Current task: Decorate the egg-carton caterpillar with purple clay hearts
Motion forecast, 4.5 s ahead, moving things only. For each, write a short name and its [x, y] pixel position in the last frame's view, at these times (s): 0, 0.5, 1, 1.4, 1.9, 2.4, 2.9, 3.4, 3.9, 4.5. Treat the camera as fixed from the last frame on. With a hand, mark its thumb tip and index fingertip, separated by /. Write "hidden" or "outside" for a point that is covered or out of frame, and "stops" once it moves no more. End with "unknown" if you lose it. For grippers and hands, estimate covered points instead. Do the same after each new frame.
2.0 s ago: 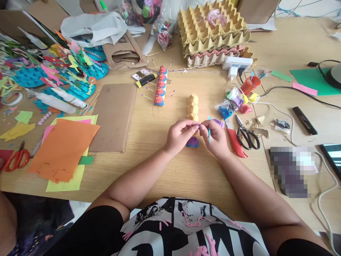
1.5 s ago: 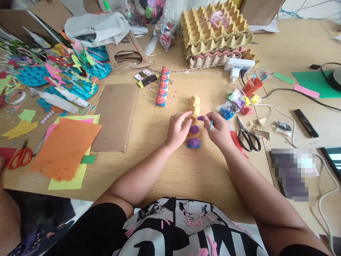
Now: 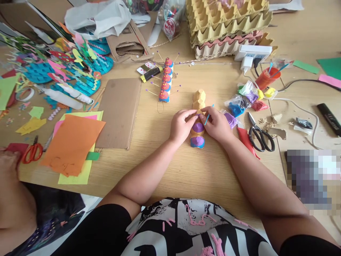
yellow egg-carton caterpillar strip: [198, 121] [198, 121] [198, 121] [198, 121] [203, 114] [196, 119] [196, 118] [195, 119] stops
left hand: [196, 115]/[198, 111] [197, 115]/[197, 112] [196, 114]/[197, 113] [194, 112]/[197, 112] [192, 109]/[189, 107] [195, 110]/[189, 100] [192, 111]/[189, 100] [195, 110]/[191, 101] [198, 112]/[187, 99] [196, 112]/[187, 101]
right hand: [199, 115]/[199, 113] [199, 118]/[199, 114] [194, 117]/[199, 115] [197, 117]/[198, 111] [201, 115]/[201, 107] [196, 119]/[198, 112] [197, 118]/[210, 119] stops

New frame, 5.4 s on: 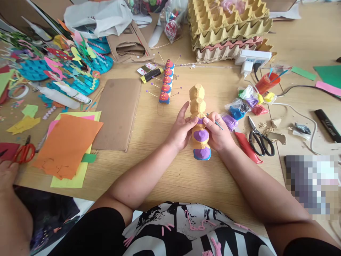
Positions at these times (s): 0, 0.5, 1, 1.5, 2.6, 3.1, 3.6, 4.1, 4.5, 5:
left hand: [198, 115]/[189, 101] [196, 115]/[188, 103] [203, 121]/[185, 99] [200, 117]/[188, 101] [197, 114]/[191, 102] [200, 116]/[191, 102] [201, 117]/[192, 103] [200, 116]/[196, 106] [199, 115]/[196, 105] [195, 115]/[191, 104]

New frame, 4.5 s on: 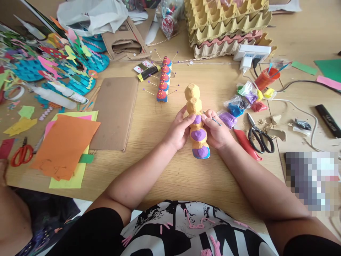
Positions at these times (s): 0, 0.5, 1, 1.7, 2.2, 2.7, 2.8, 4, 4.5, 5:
left hand: [197, 113]/[194, 102] [193, 112]/[189, 102] [193, 111]/[187, 99] [197, 112]/[186, 98] [199, 115]/[184, 98] [196, 111]/[183, 98] [196, 111]/[183, 98] [191, 111]/[187, 100] [195, 113]/[187, 101] [190, 109]/[186, 99]

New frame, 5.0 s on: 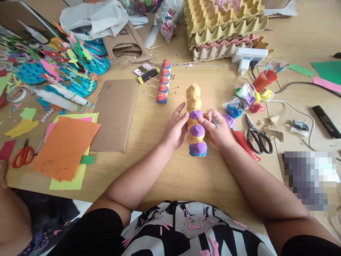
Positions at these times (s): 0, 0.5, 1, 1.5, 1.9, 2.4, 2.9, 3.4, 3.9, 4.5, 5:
purple clay piece: [196, 114] [200, 120] [199, 120] [198, 119] [195, 116] [195, 116] [194, 115] [195, 117] [196, 118] stops
left hand: [189, 110]/[185, 101] [197, 116]/[188, 103] [195, 116]/[184, 101] [194, 114]/[184, 101] [189, 112]/[183, 103] [189, 112]/[186, 104] [188, 112]/[186, 102] [189, 115]/[189, 102] [190, 115]/[189, 101] stops
right hand: [198, 118]/[210, 123] [191, 121]/[209, 125] [191, 125]/[209, 125] [192, 128]/[211, 125] [199, 120]/[211, 122] [196, 120]/[211, 123] [199, 118]/[210, 123] [201, 117]/[213, 124] [203, 115]/[212, 122] stops

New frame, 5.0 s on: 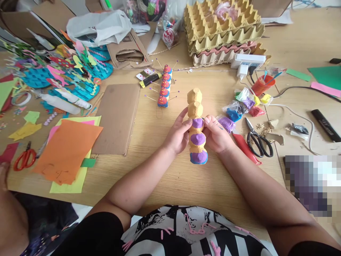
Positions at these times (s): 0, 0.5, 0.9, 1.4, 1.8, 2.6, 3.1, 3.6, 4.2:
thin blue sculpting tool: [218, 126] [218, 125] [218, 125] [214, 118] [214, 125] [213, 123] [213, 123] [213, 124] [215, 123]
left hand: [192, 118]/[190, 107] [195, 120]/[186, 105] [190, 117]/[187, 105] [187, 116]/[185, 106] stops
right hand: [204, 118]/[210, 127] [205, 118]/[211, 126] [204, 118]/[211, 125] [216, 110]/[213, 116] [202, 124]/[204, 124] [198, 122]/[201, 125] [197, 121]/[204, 126] [196, 121]/[205, 126] [201, 120]/[208, 125]

